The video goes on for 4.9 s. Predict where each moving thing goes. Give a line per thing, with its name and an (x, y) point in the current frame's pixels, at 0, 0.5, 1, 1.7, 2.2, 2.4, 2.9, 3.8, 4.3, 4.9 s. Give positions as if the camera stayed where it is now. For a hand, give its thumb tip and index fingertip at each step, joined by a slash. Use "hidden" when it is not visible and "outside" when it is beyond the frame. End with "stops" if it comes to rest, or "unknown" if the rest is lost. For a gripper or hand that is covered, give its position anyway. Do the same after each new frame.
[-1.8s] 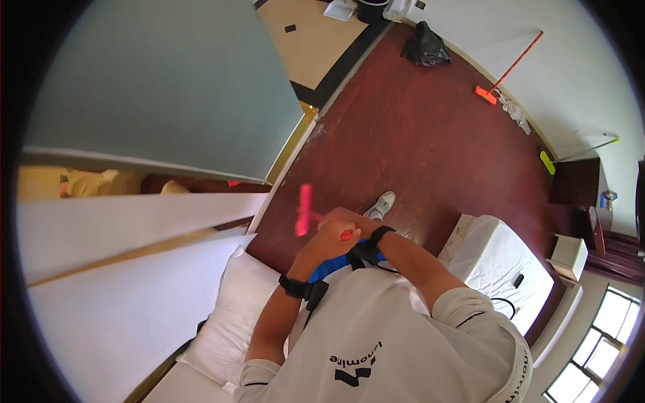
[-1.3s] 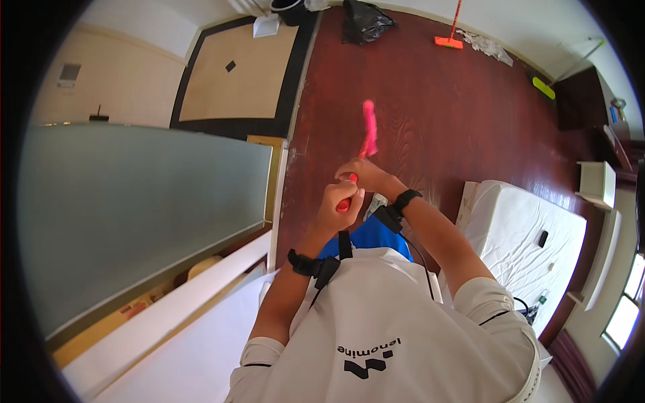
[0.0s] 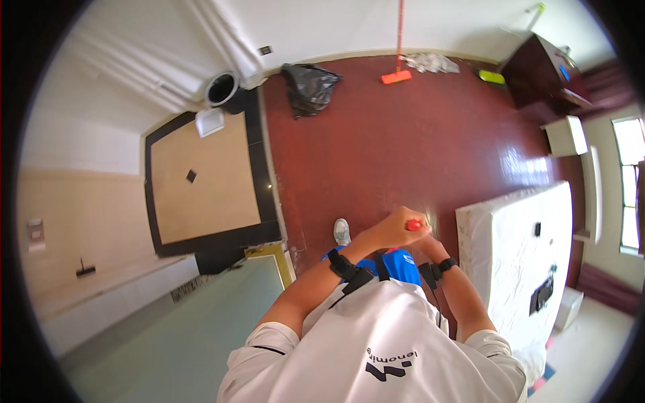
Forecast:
pink broom with red handle: (413, 225) (425, 255) (390, 81) (439, 109) (421, 120) (400, 123) (430, 64) (451, 77) (488, 104) (511, 85)
left hand: (433, 231)/(422, 233) (451, 220)/(440, 227) (421, 152)/(411, 150) (432, 130)/(425, 131) (451, 120)/(441, 124) (436, 115)/(425, 117) (433, 83)/(425, 80) (447, 92)/(440, 85) (493, 97)/(486, 93) (516, 94)/(513, 89)
right hand: (402, 231)/(400, 226) (427, 226)/(425, 228) (377, 121)/(375, 117) (402, 126)/(400, 122) (404, 138)/(401, 136) (392, 133)/(390, 133) (411, 83)/(413, 79) (428, 91)/(429, 94) (472, 101)/(473, 101) (494, 88)/(495, 86)

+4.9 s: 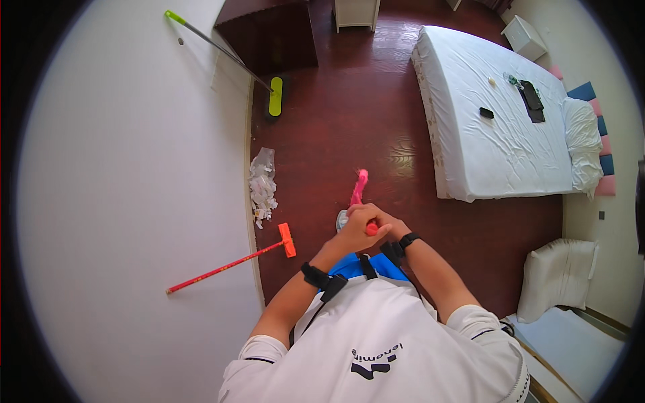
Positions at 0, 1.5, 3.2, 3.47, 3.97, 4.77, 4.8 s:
pink broom with red handle: (358, 194) (373, 76) (367, 37) (368, 24) outside stops
left hand: (393, 224)/(383, 224) (449, 102)/(440, 104) (405, 25)/(403, 29) (411, 12)/(408, 15) (440, 1)/outside outside outside
right hand: (361, 223)/(356, 216) (416, 95)/(401, 91) (382, 55)/(380, 56) (387, 29)/(382, 30) (414, 5)/(413, 6) stops

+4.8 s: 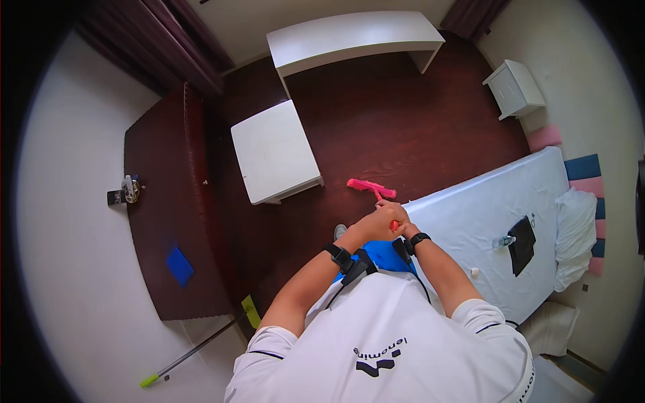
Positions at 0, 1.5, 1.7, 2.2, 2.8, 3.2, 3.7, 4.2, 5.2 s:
pink broom with red handle: (378, 195) (383, 66) (394, 53) (444, 110) (455, 109) (444, 52) (451, 48) (499, 112) (496, 68)
left hand: (408, 230)/(400, 229) (390, 78)/(383, 77) (395, 54)/(388, 54) (426, 97)/(423, 90) (449, 97)/(446, 91) (444, 46)/(439, 42) (446, 33)/(442, 32) (497, 100)/(497, 101) (509, 67)/(506, 67)
right hand: (381, 210)/(379, 205) (372, 88)/(373, 84) (377, 67)/(380, 67) (421, 116)/(424, 117) (435, 115)/(436, 120) (427, 60)/(428, 65) (430, 50)/(431, 53) (481, 114)/(481, 118) (491, 77)/(491, 79)

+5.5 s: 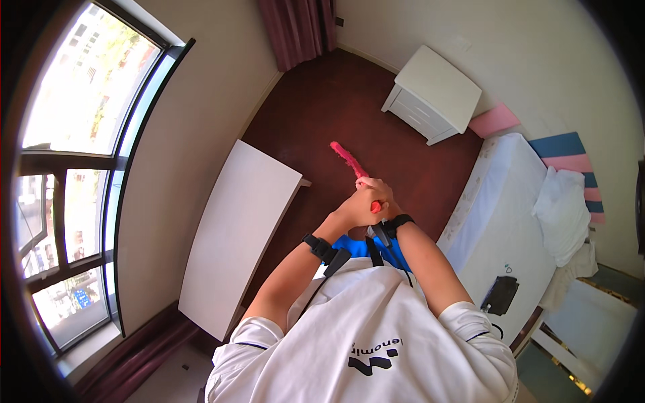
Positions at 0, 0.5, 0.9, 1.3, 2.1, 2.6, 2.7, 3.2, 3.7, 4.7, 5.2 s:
pink broom with red handle: (358, 172) (379, 134) (376, 121) (350, 104) (271, 96) (289, 103) (295, 113) (394, 184) (451, 228) (355, 270) (427, 331)
left hand: (388, 209)/(384, 209) (407, 151)/(403, 152) (415, 106)/(411, 109) (359, 65)/(359, 73) (284, 74)/(286, 80) (301, 74)/(305, 78) (308, 78)/(312, 83) (396, 149)/(402, 152) (452, 200)/(459, 196) (373, 260)/(381, 261) (412, 340)/(421, 332)
right hand: (363, 191)/(362, 187) (380, 153)/(384, 153) (391, 125)/(390, 119) (352, 96)/(352, 92) (281, 102)/(280, 102) (300, 108)/(298, 108) (308, 113)/(305, 114) (392, 168)/(386, 169) (441, 207)/(439, 208) (362, 250)/(358, 253) (341, 367)/(336, 369)

